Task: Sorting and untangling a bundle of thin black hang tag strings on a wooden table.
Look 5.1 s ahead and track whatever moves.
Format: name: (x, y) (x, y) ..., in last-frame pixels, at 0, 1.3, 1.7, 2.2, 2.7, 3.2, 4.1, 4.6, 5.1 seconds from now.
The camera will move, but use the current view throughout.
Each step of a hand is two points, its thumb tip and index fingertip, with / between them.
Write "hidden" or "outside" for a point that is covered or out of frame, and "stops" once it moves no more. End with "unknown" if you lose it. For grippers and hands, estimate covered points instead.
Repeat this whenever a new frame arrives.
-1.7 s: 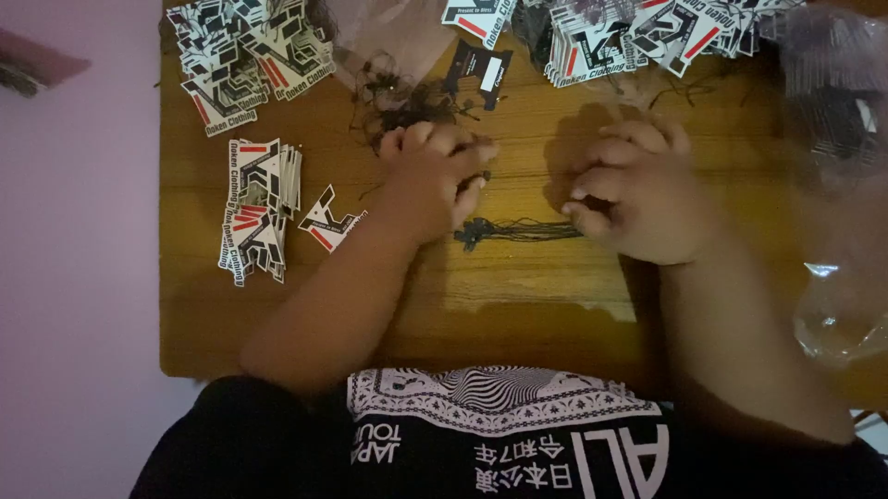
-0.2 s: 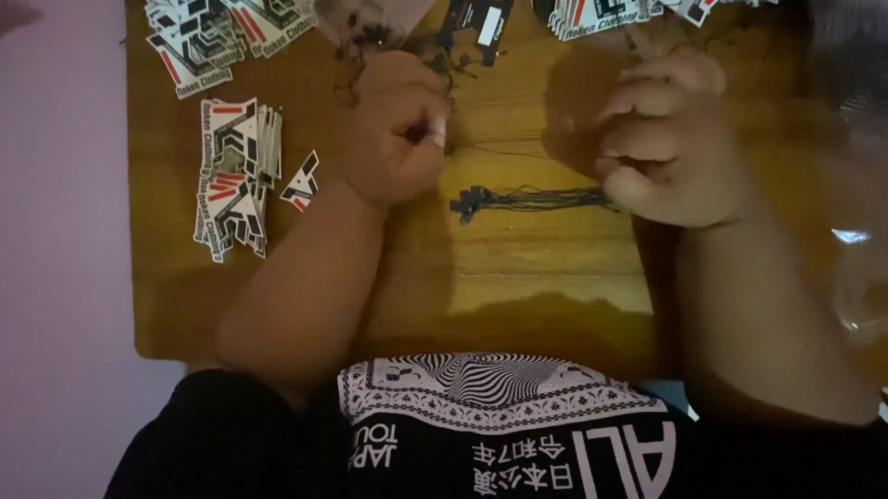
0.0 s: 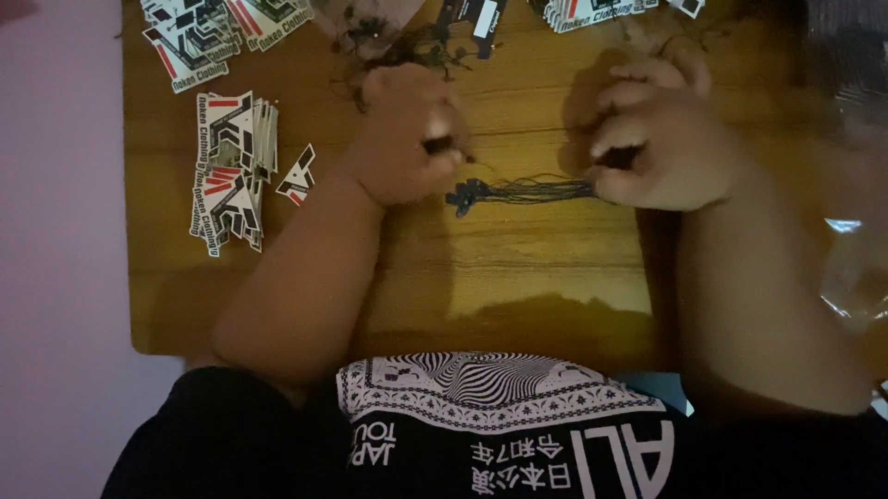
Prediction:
straight bundle of black tag strings: (530, 191) (523, 197) (526, 190) (520, 189) (528, 177) (530, 184) (474, 193) stops
tangled clump of black tag strings: (405, 53) (405, 53) (405, 53) (405, 53) (405, 53) (413, 75) (406, 67) (401, 73) (403, 66)
single black tag string: hidden hidden hidden hidden hidden hidden hidden (478, 166) (490, 129)
left hand: (447, 167)/(454, 152) (493, 228)/(504, 151) (479, 195)/(478, 191) (466, 197)/(465, 194) (443, 165)/(456, 164) (397, 171)/(420, 112) (455, 153)/(456, 142) (468, 168)/(465, 161) (440, 133)/(441, 127)
right hand: (603, 179)/(604, 156) (557, 206)/(551, 177) (578, 191)/(579, 182) (590, 179)/(600, 175) (594, 186)/(598, 170) (603, 185)/(603, 181) (486, 188)/(501, 135) (484, 175)/(490, 165) (540, 141)/(541, 141)

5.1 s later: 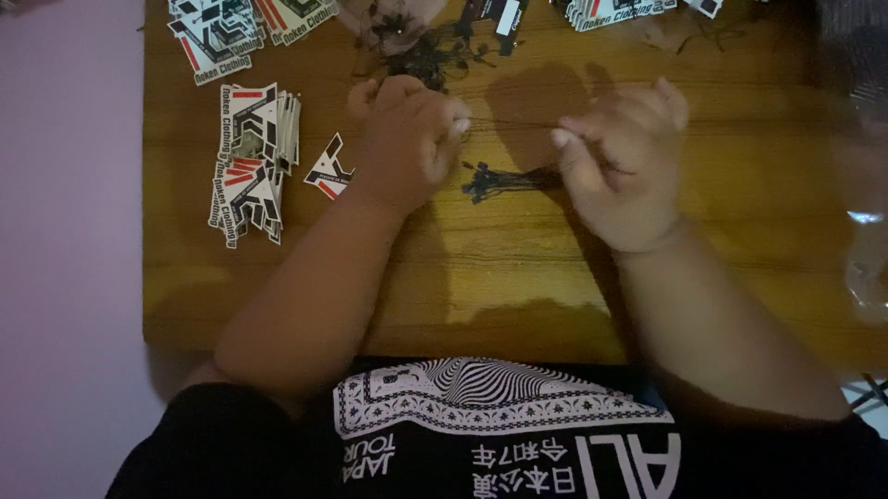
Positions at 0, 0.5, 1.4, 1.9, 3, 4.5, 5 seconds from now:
straight bundle of black tag strings: (530, 180) (530, 180) (546, 178) (538, 178) (545, 183) (506, 183) (506, 183)
single black tag string: (513, 123) (514, 100) hidden hidden hidden hidden hidden
left hand: (461, 128)/(462, 122) (431, 103)/(436, 91) (476, 179)/(473, 174) (449, 175)/(462, 132) (487, 188)/(478, 185) (483, 149)/(492, 139) (481, 146)/(488, 132)
right hand: (564, 134)/(566, 134) (586, 111)/(593, 111) (640, 157)/(645, 151) (597, 191)/(598, 147) (631, 193)/(633, 190) (513, 160)/(520, 138) (529, 161)/(538, 125)

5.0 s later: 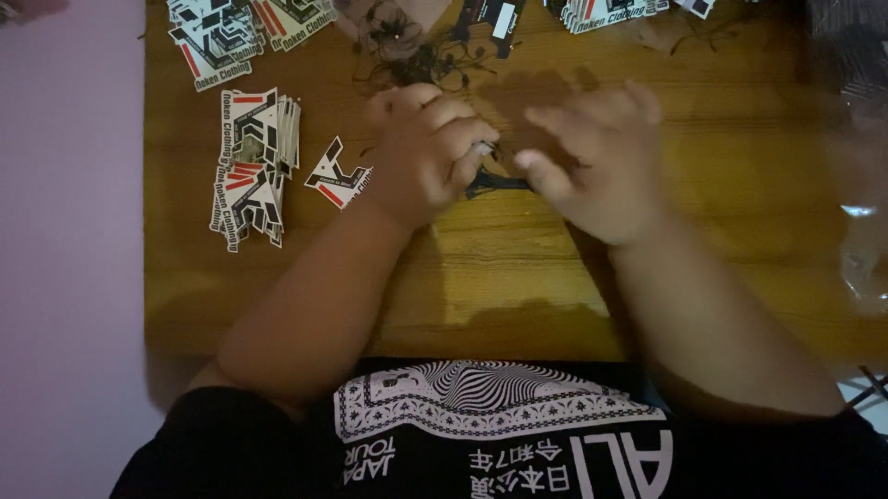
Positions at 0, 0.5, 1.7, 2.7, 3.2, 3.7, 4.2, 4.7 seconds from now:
straight bundle of black tag strings: (508, 183) (508, 183) (508, 183) (527, 182) (525, 183) (520, 192) stops
single black tag string: (494, 150) (513, 112) (517, 168) hidden hidden hidden hidden hidden
left hand: (481, 148)/(487, 134) (452, 120)/(460, 110) (491, 176)/(492, 169) (478, 210)/(487, 161) (475, 203)/(480, 166) (477, 204)/(464, 190) (469, 158)/(468, 155) (480, 147)/(477, 151)
right hand: (528, 162)/(537, 126) (570, 127)/(567, 124) (536, 173)/(536, 162) (581, 197)/(603, 129) (556, 200)/(557, 188) (557, 201)/(560, 201) (549, 191)/(555, 181) (528, 179)/(523, 152)

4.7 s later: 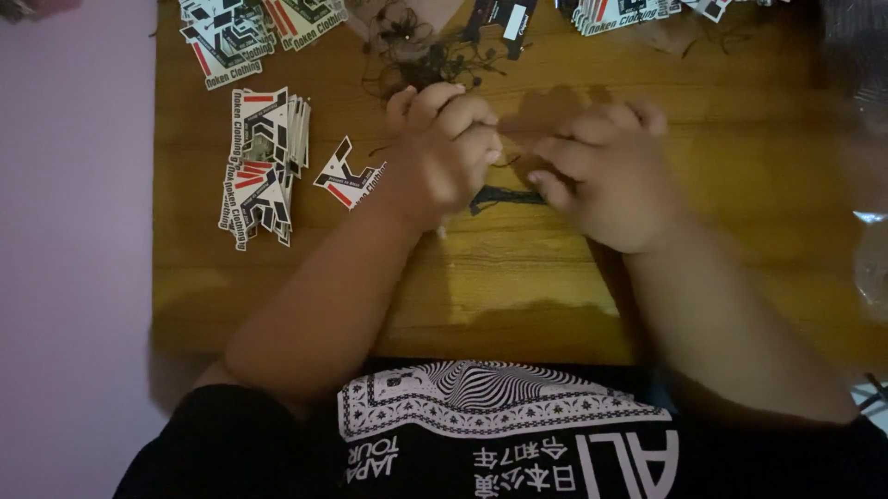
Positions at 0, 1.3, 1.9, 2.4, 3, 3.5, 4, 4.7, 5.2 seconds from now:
straight bundle of black tag strings: (520, 198) (520, 198) (553, 196) (540, 197) stops
tangled clump of black tag strings: (433, 67) (452, 71) (439, 70) (446, 77) (451, 65) (440, 68) (449, 67) (440, 91) (447, 72)
single black tag string: (511, 159) (549, 95) (551, 180) (546, 182) hidden hidden hidden hidden hidden
left hand: (491, 149)/(488, 153) (454, 112)/(456, 105) (489, 197)/(493, 162) (447, 133)/(445, 123) (488, 149)/(489, 140) (499, 153)/(497, 147) (467, 121)/(468, 112) (401, 101)/(395, 35) (473, 139)/(476, 136)
right hand: (538, 182)/(534, 154) (639, 105)/(648, 89) (641, 181)/(640, 177) (614, 171)/(622, 156) (517, 173)/(523, 137) (509, 171)/(521, 145) (592, 117)/(596, 118) (571, 128)/(576, 133) (536, 162)/(541, 156)

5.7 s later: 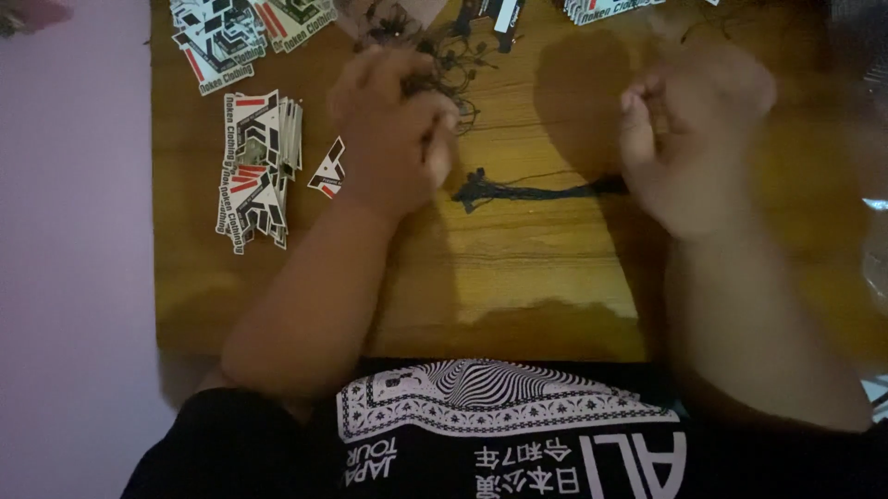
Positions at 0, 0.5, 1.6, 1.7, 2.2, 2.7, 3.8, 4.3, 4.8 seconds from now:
tangled clump of black tag strings: (437, 75) (435, 66) (433, 70) (433, 70) (433, 70) (433, 72) (418, 68) stops
single black tag string: (541, 94) (535, 175) hidden hidden hidden hidden hidden hidden hidden
single black tag string: hidden hidden hidden hidden hidden hidden hidden (521, 189) (522, 171)
left hand: (438, 125)/(444, 123) (452, 144)/(460, 139) (490, 153)/(485, 152) (498, 156)/(488, 156) (499, 165)/(488, 165) (475, 139)/(477, 135) (494, 186)/(503, 167) (508, 206)/(499, 170) (488, 167)/(495, 150)
right hand: (628, 107)/(640, 110) (618, 174)/(625, 163) (509, 175)/(514, 134) (511, 172)/(512, 148) (512, 178)/(514, 159) (576, 126)/(580, 122) (607, 173)/(627, 184) (515, 206)/(502, 183) (550, 166)/(542, 156)

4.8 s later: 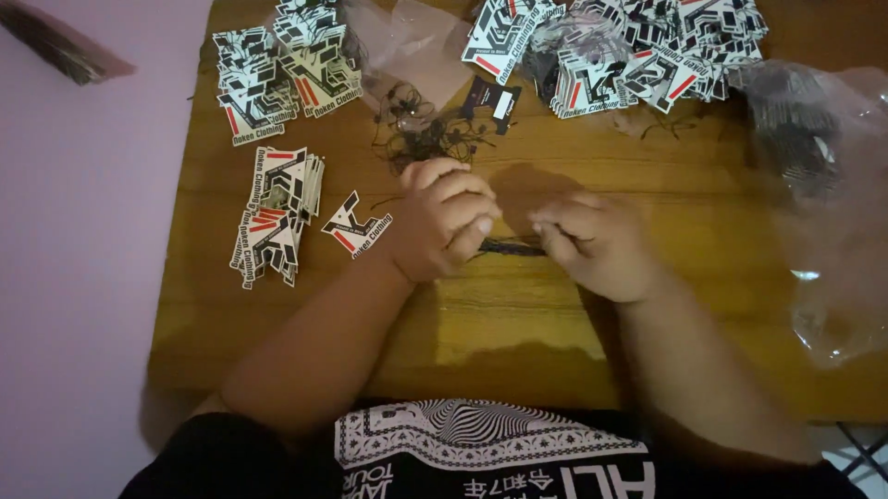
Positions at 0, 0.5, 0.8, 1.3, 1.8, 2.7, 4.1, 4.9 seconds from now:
straight bundle of black tag strings: (516, 249) (516, 249) (516, 249) (516, 249) (516, 249) (516, 249) (528, 247) (535, 243)
tangled clump of black tag strings: (433, 141) (433, 141) (433, 141) (433, 141) (447, 153) (433, 142) stops
single black tag string: (516, 229) (511, 227) (529, 231) (533, 235) hidden hidden hidden hidden
left hand: (488, 224)/(494, 210) (490, 228)/(493, 221) (475, 219)/(475, 218) (466, 222)/(462, 199) (452, 199)/(460, 181) (496, 225)/(495, 218) (476, 266)/(486, 219) (478, 246)/(471, 243)
right hand: (540, 226)/(534, 217) (529, 239)/(533, 229) (582, 218)/(589, 213) (595, 214)/(599, 194) (576, 207)/(598, 200) (523, 237)/(519, 229) (575, 261)/(576, 215) (587, 257)/(583, 249)

